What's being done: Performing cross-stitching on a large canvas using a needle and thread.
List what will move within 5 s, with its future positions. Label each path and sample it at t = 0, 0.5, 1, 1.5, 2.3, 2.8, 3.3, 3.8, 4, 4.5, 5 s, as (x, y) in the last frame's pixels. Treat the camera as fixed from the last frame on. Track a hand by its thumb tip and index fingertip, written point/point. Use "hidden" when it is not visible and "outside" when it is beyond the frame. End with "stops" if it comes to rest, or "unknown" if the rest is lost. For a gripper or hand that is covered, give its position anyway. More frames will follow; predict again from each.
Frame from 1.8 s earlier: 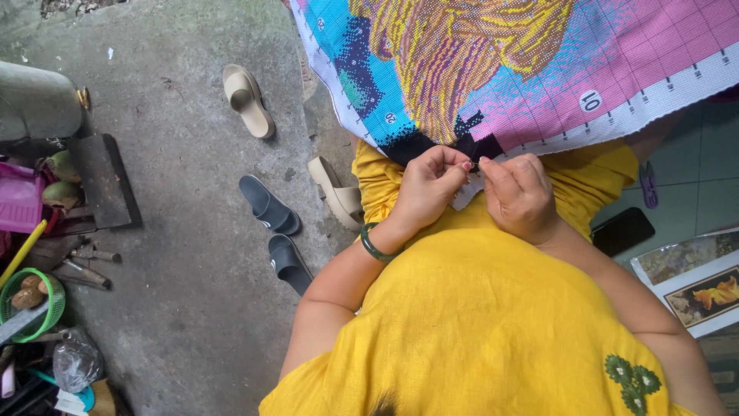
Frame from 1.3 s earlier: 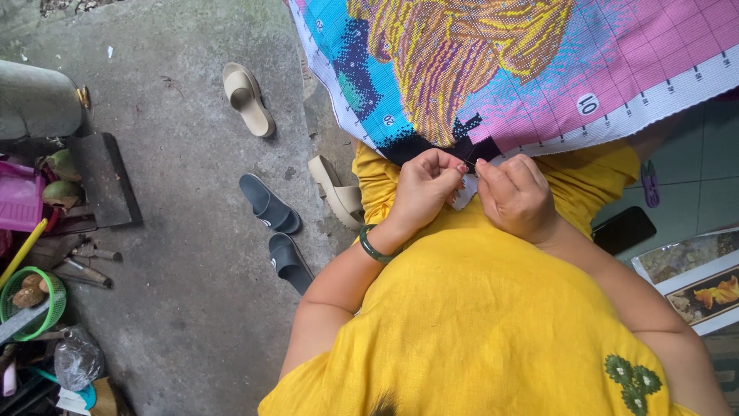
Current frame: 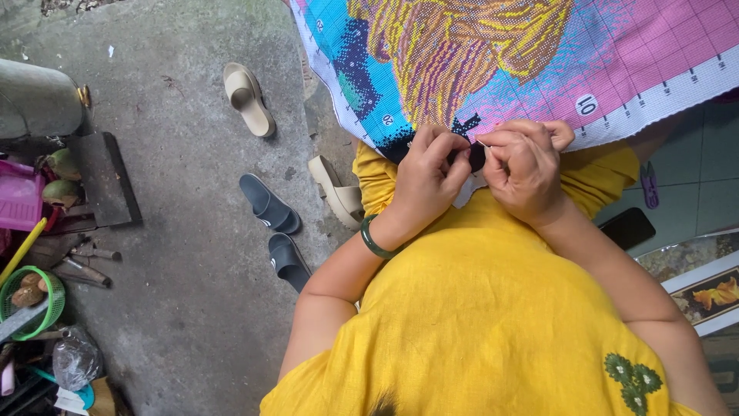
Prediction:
needle with black thread: (477, 143) (482, 140) (481, 135) (482, 141) (474, 122) (481, 130) (481, 132) (466, 135) (466, 126) (468, 131) (468, 125)
left hand: (465, 154)/(466, 148) (468, 148)/(468, 142) (402, 161)/(383, 160) (462, 173)/(438, 155) (466, 138)/(450, 124) (454, 148)/(455, 133) (455, 146)/(455, 132) (450, 145)/(450, 127) (450, 146)/(450, 127) (449, 144)/(447, 124) (444, 137)/(448, 126)
right hand: (488, 143)/(491, 158) (493, 137)/(501, 148) (486, 138)/(503, 142) (487, 140)/(504, 131) (488, 124)/(473, 127) (490, 122)/(494, 110) (492, 120)/(499, 109) (497, 134)/(467, 130) (502, 125)/(471, 127) (485, 121)/(470, 127) (493, 127)/(472, 122)

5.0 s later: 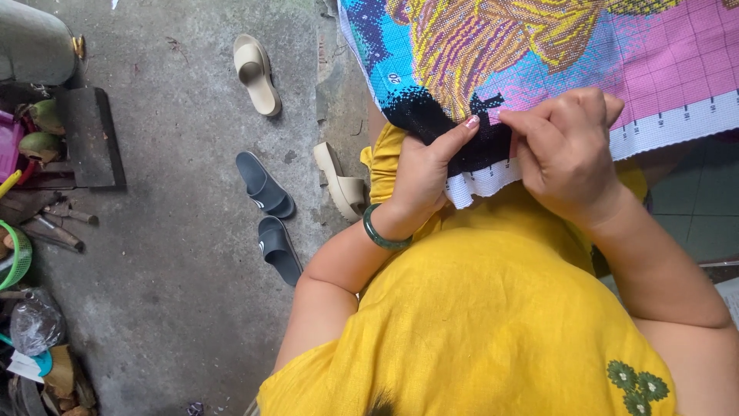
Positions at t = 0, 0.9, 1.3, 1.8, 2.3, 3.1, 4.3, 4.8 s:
needle with black thread: (494, 118) (512, 124) (512, 125) (513, 123) (514, 122) (514, 123) (500, 123) (500, 122)
right hand: (519, 123)/(500, 114) (530, 118)/(536, 107) (532, 118)/(540, 106) (536, 113)/(551, 103) (537, 112)/(552, 102) (538, 111)/(553, 103) (524, 120)/(504, 115) (532, 117)/(504, 116)

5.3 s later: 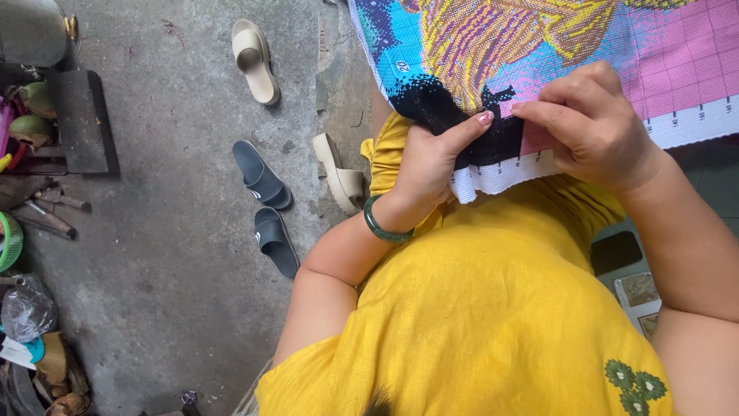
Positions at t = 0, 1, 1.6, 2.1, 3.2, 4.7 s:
right hand: (539, 112)/(518, 107) (553, 105)/(526, 104) (548, 110)/(541, 96) (554, 110)/(530, 104) (545, 117)/(517, 112) (561, 130)/(567, 85)

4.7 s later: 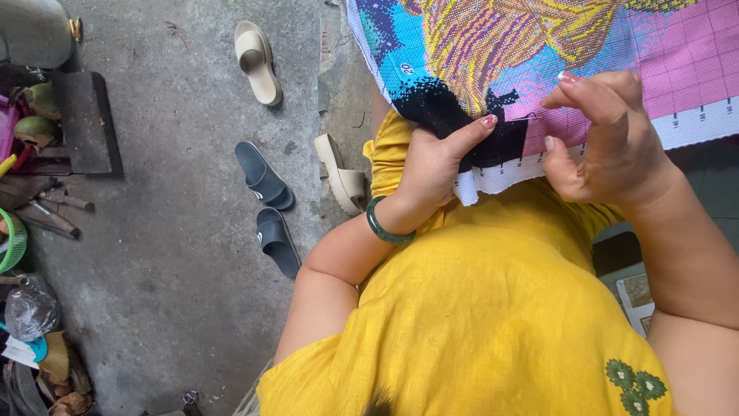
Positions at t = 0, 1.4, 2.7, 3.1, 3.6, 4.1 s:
left hand: (486, 124)/(486, 111) (496, 133)/(496, 123) stops
right hand: (561, 130)/(567, 84) (533, 140)/(537, 134) (536, 125)/(528, 116) (537, 125)/(525, 120) (548, 114)/(529, 122) (549, 119)/(530, 122)

